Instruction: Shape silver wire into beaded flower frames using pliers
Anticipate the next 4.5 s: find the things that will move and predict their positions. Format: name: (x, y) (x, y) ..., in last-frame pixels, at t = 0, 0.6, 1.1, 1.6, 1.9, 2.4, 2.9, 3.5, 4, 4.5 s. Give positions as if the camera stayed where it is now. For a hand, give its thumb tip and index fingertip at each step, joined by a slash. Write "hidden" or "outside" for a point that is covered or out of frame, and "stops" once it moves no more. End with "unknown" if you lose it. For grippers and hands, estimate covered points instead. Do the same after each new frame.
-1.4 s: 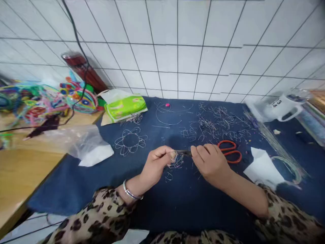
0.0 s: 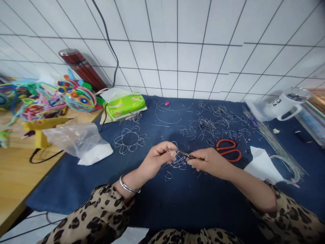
silver wire flower frame: (178, 160) (174, 158) (171, 160) (172, 160) (171, 160) (172, 164) (174, 161) stops
left hand: (175, 152)/(177, 151) (173, 150)/(176, 149) (172, 149)/(170, 154) (171, 151)/(170, 155) (170, 150)/(169, 153) (171, 151)/(170, 155) (174, 150)/(176, 152) (174, 150)/(176, 153) (175, 152)/(175, 153) (173, 151)/(173, 152)
right hand: (189, 162)/(190, 168) (189, 164)/(187, 165) (190, 162)/(190, 159) (193, 163)/(191, 156) (193, 163)/(191, 156) (189, 163)/(190, 159) (191, 157)/(190, 154) (187, 158)/(186, 154) (190, 157)/(189, 154) (194, 157)/(192, 150)

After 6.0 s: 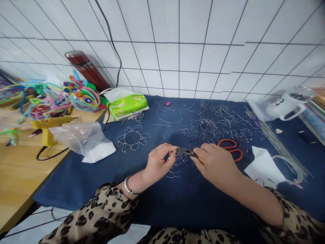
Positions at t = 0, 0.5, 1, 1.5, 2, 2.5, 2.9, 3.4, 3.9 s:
left hand: (174, 152)/(179, 151) (174, 151)/(179, 148) (177, 149)/(179, 151) (179, 147)/(180, 149) (178, 146)/(180, 148) (177, 145)/(179, 149) stops

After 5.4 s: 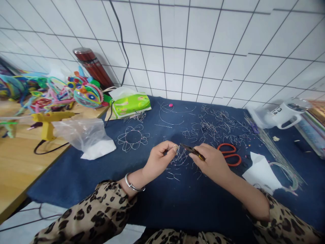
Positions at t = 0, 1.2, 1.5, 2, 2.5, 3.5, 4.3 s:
silver wire flower frame: (179, 155) (177, 164) (177, 163) (178, 162) (175, 164) (173, 166) (172, 167)
left hand: (176, 148)/(176, 153) (180, 154)/(180, 157) (179, 154)/(179, 156) (180, 152)/(181, 153) (179, 152)/(179, 155) (178, 156)/(179, 159) (178, 155)/(178, 158)
right hand: (192, 154)/(193, 155) (196, 157)/(195, 156) (192, 160)/(193, 163) (192, 157)/(193, 159) (193, 158)/(194, 155) (198, 155)/(197, 152) (196, 155)/(194, 152)

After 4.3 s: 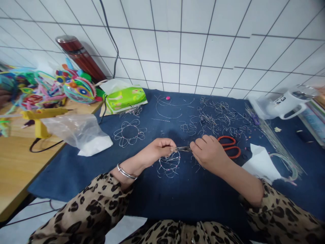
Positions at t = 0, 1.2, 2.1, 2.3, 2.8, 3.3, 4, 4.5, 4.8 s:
right hand: (195, 149)/(193, 146) (194, 149)/(192, 146) (195, 148)/(191, 147) (194, 148)/(192, 147) (189, 154)/(192, 155) (190, 154)/(191, 152) (194, 150)/(191, 147) stops

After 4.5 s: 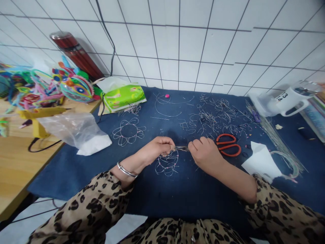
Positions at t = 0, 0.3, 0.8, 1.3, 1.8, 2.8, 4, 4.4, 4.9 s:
yellow-handled pliers: (187, 148) (187, 148) (188, 148) (187, 147) (188, 146) (189, 145) (181, 139) (172, 133) (173, 134)
silver wire flower frame: (168, 161) (168, 161) (170, 160) (171, 159) (172, 157) (174, 152) (170, 144) (162, 137) (164, 139)
left hand: (174, 148)/(175, 150) (174, 147)/(174, 149) (175, 146)/(175, 148) (174, 146)/(175, 148) (175, 144)/(175, 147) (174, 140)/(173, 146) (165, 136)/(167, 137) (156, 131)/(158, 133) (158, 132)/(160, 134)
right hand: (194, 148)/(192, 146) (194, 147)/(192, 146) (195, 147)/(193, 146) (196, 148)/(193, 146) (192, 149)/(195, 150) (191, 149)/(194, 148) (183, 144)/(186, 137) (175, 139)/(178, 132) (181, 139)/(179, 133)

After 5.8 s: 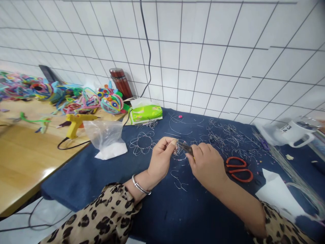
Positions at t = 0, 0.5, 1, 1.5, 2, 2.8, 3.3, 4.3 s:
silver wire flower frame: (179, 150) (182, 152) (181, 152) (182, 153) (183, 155) (184, 157) stops
left hand: (176, 141)/(177, 144) (179, 144)/(180, 146) (179, 143)/(180, 147) (179, 144)/(180, 148) (181, 146)/(182, 146) (182, 146)/(183, 148) (181, 146)/(181, 150) (181, 147)/(182, 151)
right hand: (189, 154)/(193, 151) (191, 152)/(195, 148) (190, 153)/(193, 149) (192, 153)/(194, 150) (193, 153)/(196, 151) (200, 153)/(199, 151) stops

